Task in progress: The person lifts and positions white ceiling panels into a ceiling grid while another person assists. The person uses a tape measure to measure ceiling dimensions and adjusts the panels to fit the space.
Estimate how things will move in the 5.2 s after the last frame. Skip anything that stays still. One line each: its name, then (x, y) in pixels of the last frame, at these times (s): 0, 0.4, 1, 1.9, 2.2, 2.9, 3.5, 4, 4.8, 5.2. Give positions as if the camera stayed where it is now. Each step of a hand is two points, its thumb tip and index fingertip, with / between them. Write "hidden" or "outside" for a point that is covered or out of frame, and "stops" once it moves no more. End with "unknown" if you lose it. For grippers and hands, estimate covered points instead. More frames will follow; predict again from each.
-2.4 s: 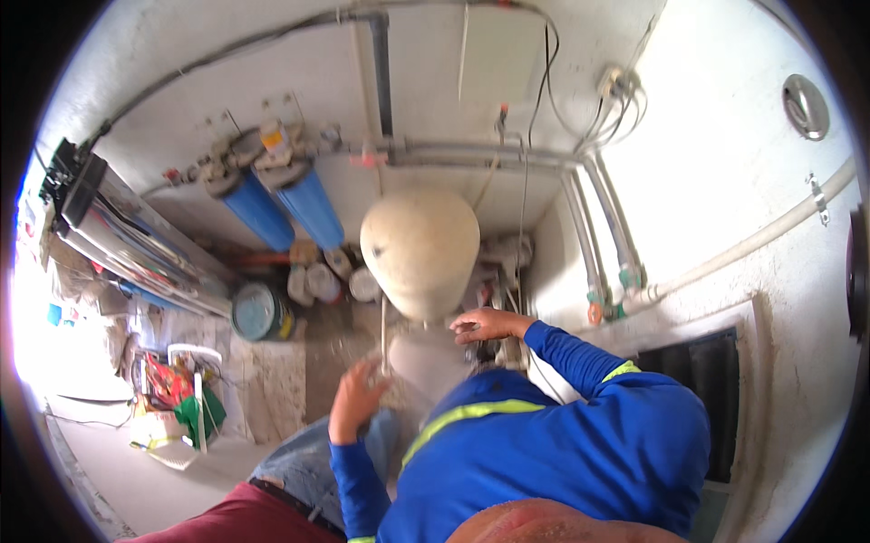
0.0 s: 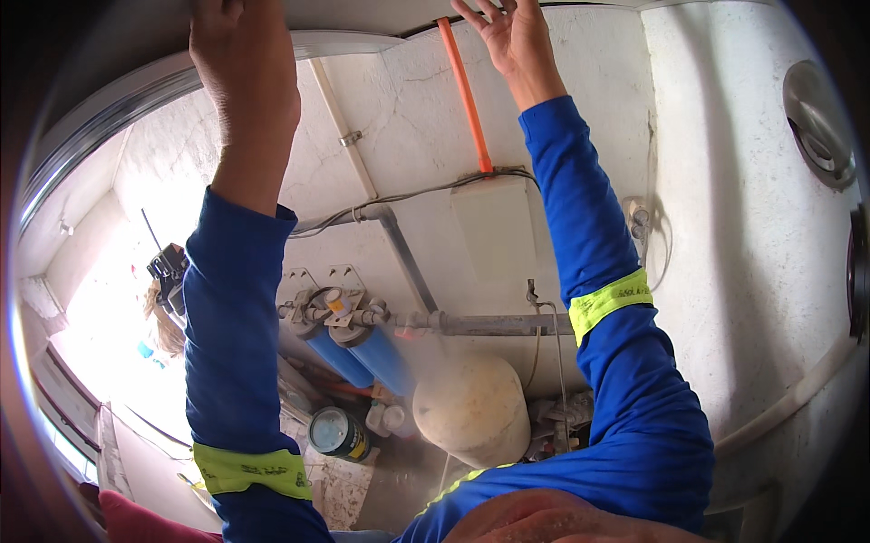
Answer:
black tape measure with green blade: hidden hidden hidden hidden hidden (342, 418) (192, 346) hidden hidden hidden
left hand: outside outside outside (255, 15)/(230, 9) (346, 357)/(327, 288) (361, 423)/(325, 394) (215, 375)/(174, 280) unknown
right hand: outside outside outside (401, 150)/(367, 105) (417, 439)/(418, 426) (390, 416)/(373, 410) (218, 325)/(215, 289) (408, 48)/(404, 46) (424, 44)/(417, 41) (423, 43)/(417, 38)

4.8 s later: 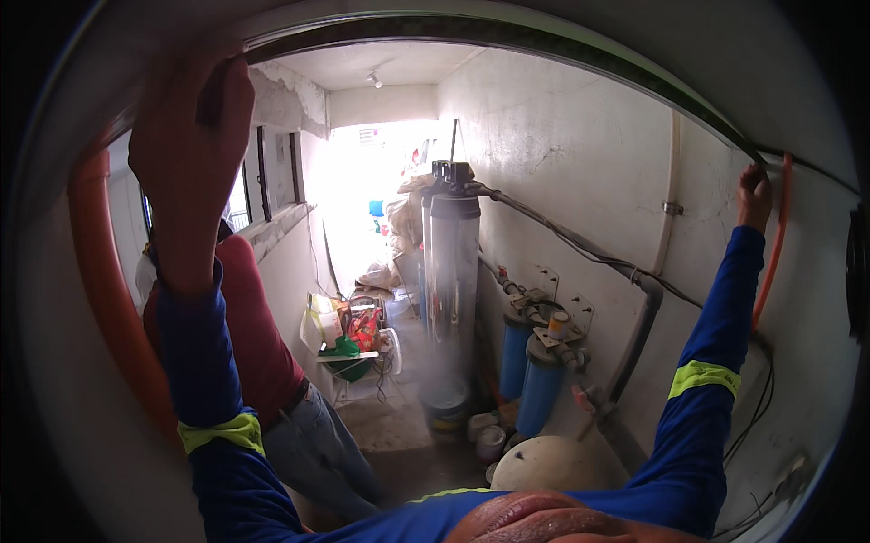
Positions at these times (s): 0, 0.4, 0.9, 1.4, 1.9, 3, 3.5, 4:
black tape measure with green blade: (215, 95) (238, 51) (260, 55) (251, 59) (241, 64) (234, 69) (245, 66) (235, 72)
left hand: (252, 70)/(250, 40) (228, 48)/(212, 44) (250, 37)/(235, 24) (250, 40)/(233, 29) (248, 43)/(233, 30) stops

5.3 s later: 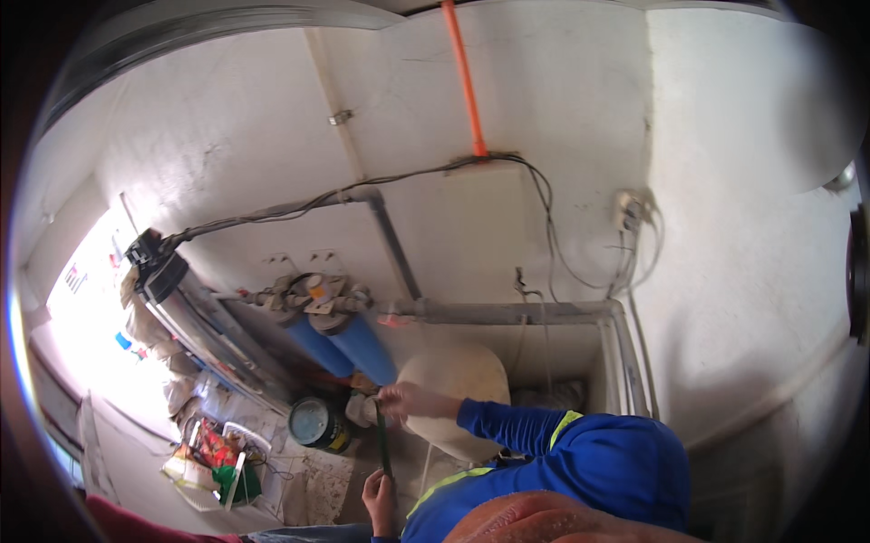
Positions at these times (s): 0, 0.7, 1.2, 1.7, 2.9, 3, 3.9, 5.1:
black tape measure with green blade: (386, 489) (470, 469) (486, 466) (483, 467) (535, 485) (533, 484) (420, 248) (339, 54)
left hand: (385, 477)/(384, 471) (474, 458)/(479, 453) (495, 459)/(489, 451) (494, 466)/(487, 454) (516, 496)/(515, 491) (517, 497)/(517, 491) (446, 262)/(418, 204) (346, 49)/(341, 48)
right hand: (381, 410)/(378, 407) (464, 465)/(471, 445) (505, 441)/(506, 446) (527, 416)/(525, 422) (526, 495)/(527, 487) (524, 493)/(526, 486) (437, 253)/(438, 240) (640, 9)/(636, 11)

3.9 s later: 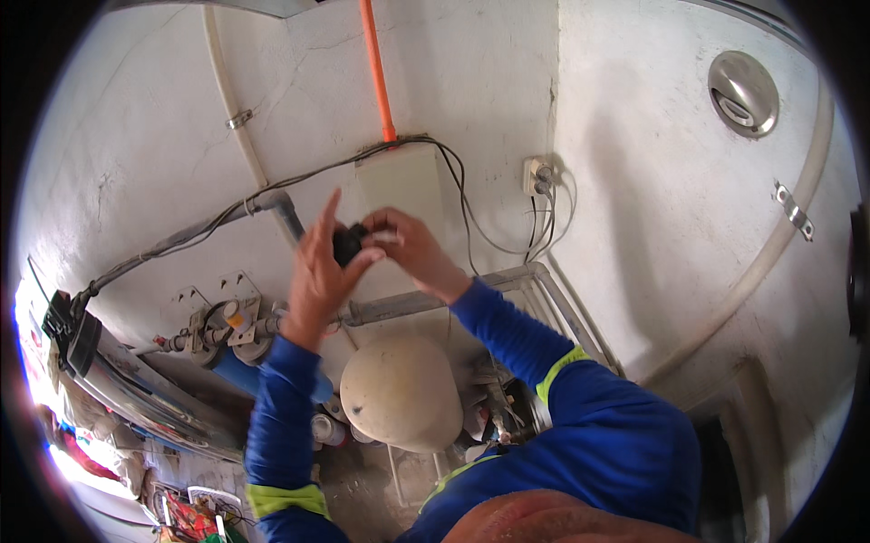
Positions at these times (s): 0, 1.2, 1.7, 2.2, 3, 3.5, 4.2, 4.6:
black tape measure with green blade: (348, 244) (239, 49) (229, 54) (230, 58) (230, 57) (231, 57) (244, 41) (256, 36)
left hand: (380, 253)/(341, 198) (246, 43)/(240, 44) (253, 32)/(248, 37) (255, 30)/(249, 35) (254, 29)/(250, 34) (254, 30)/(249, 34) (245, 36)/(236, 41) (238, 39)/(231, 45)
right hand: (366, 247)/(363, 234) outside outside outside outside outside outside outside

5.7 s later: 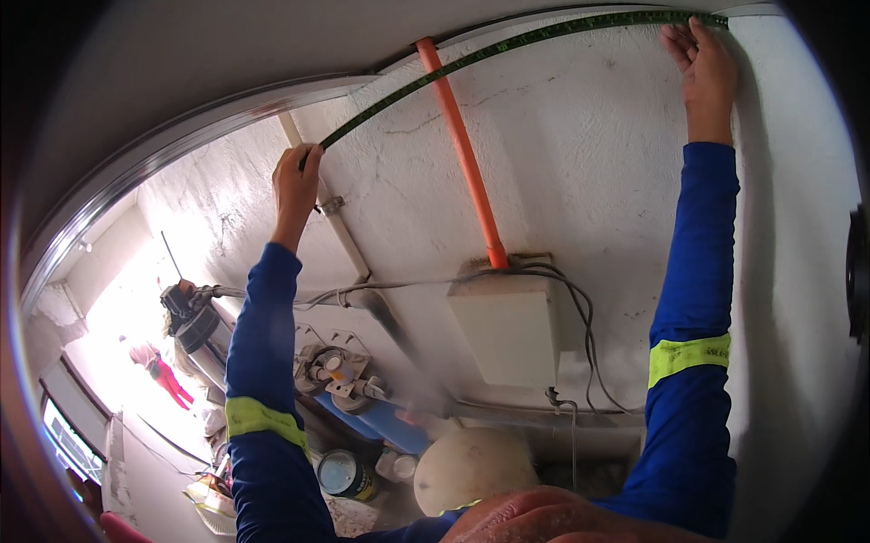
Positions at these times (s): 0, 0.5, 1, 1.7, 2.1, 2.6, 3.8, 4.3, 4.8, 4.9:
black tape measure with green blade: (304, 160) (290, 177) (303, 122) (291, 199) (391, 454) outside hidden hidden hidden hidden
left hand: (317, 149)/(315, 150) (300, 169)/(298, 163) (311, 112)/(311, 106) (309, 178)/(311, 175) (430, 427)/(432, 414) outside/(522, 529) outside outside outside outside
right hand: (692, 25)/(686, 23) (699, 27)/(693, 27) (685, 30)/(690, 33) (748, 77)/(742, 82) (804, 305)/(769, 301) outside unknown

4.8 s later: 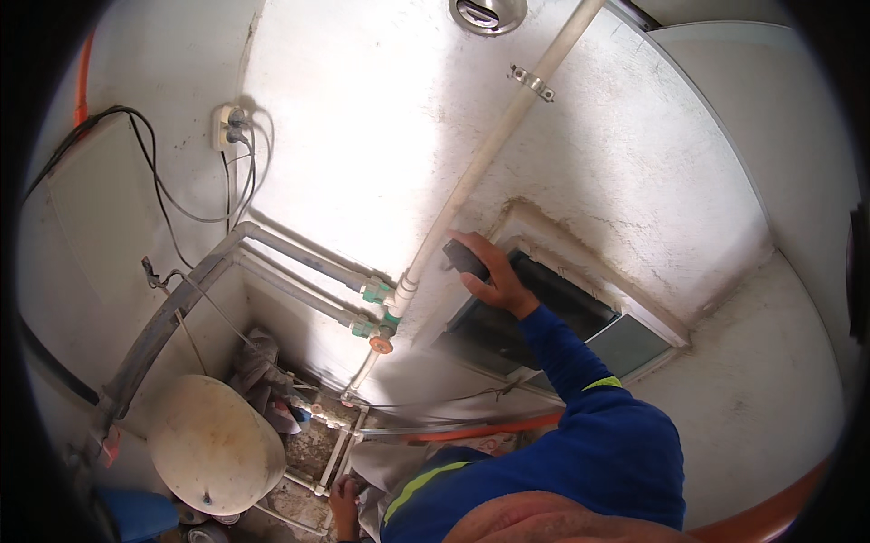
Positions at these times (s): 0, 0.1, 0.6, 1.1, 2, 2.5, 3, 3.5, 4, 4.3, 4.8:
black tape measure with green blade: (465, 259) (466, 261) (533, 267) (640, 209) (695, 102) (725, 148) (716, 138) stops
left hand: (348, 479)/(347, 474) (357, 475)/(355, 469) (500, 286)/(499, 260) (614, 204)/(604, 191) outside outside outside outside outside outside outside
right hand: (463, 278)/(454, 236) (459, 286)/(447, 243) (530, 292)/(515, 232) (632, 222)/(636, 174) (692, 101)/(696, 83) (721, 148)/(729, 132) (707, 135)/(722, 125) stops

